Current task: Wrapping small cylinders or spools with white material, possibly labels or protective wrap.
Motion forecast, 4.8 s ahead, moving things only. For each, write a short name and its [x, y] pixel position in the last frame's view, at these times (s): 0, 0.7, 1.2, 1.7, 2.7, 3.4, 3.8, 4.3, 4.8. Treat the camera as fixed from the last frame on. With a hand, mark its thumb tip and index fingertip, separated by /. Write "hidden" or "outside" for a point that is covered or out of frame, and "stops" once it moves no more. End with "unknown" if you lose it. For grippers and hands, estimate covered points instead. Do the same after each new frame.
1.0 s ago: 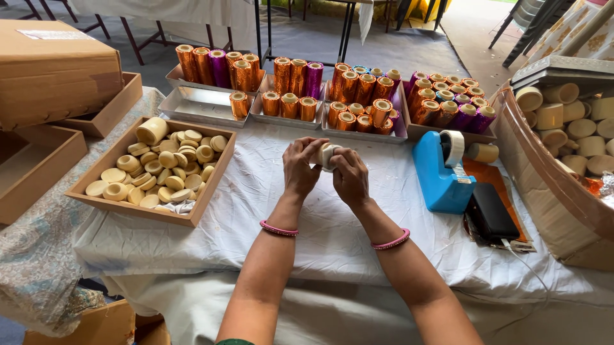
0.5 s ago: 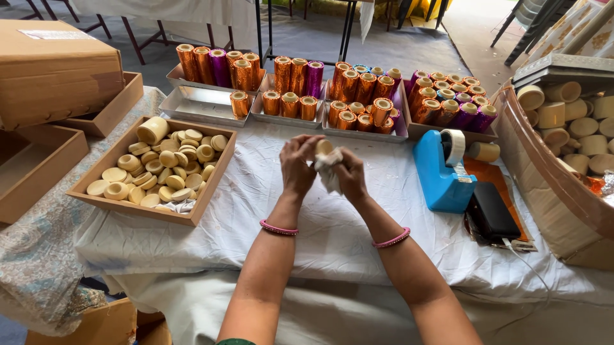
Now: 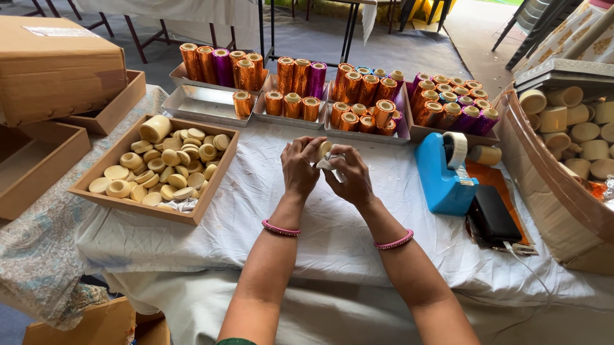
pale wooden cylinder: [319, 151] [325, 153] [319, 150] [318, 149] [323, 151] [298, 144] [317, 147] [315, 148] [322, 155]
small white cloth: [328, 163] [342, 153] [328, 153] [329, 151] [337, 145] [317, 153] [337, 178] [336, 180] [308, 163]
left hand: [325, 156]/[323, 137] [333, 164]/[335, 144] [325, 156]/[324, 135] [322, 156]/[326, 137] [327, 159]/[330, 140] [289, 136]/[291, 137] [312, 142]/[308, 137] [314, 145]/[298, 132] [303, 138]/[294, 145]
right hand: [325, 168]/[329, 163] [340, 157]/[345, 143] [330, 166]/[324, 158] [335, 159]/[332, 150] [343, 153]/[339, 138] [327, 160]/[316, 148] [334, 163]/[332, 162] [333, 162]/[327, 167] [321, 168]/[308, 154]

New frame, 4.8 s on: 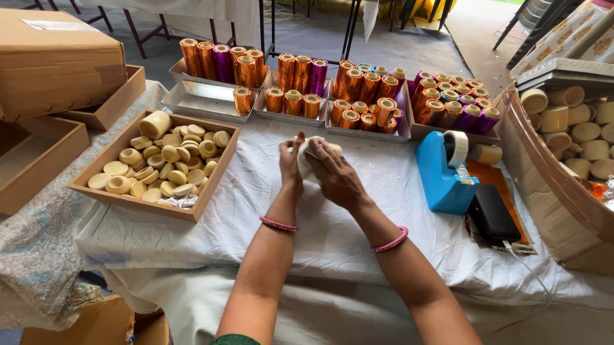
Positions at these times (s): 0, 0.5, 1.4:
small white cloth: [307, 161] [333, 169] [336, 156]
left hand: [302, 137]/[293, 144] [322, 146]/[315, 145] [303, 138]/[304, 130]
right hand: [319, 166]/[307, 152] [314, 180]/[321, 172] [320, 166]/[322, 152]

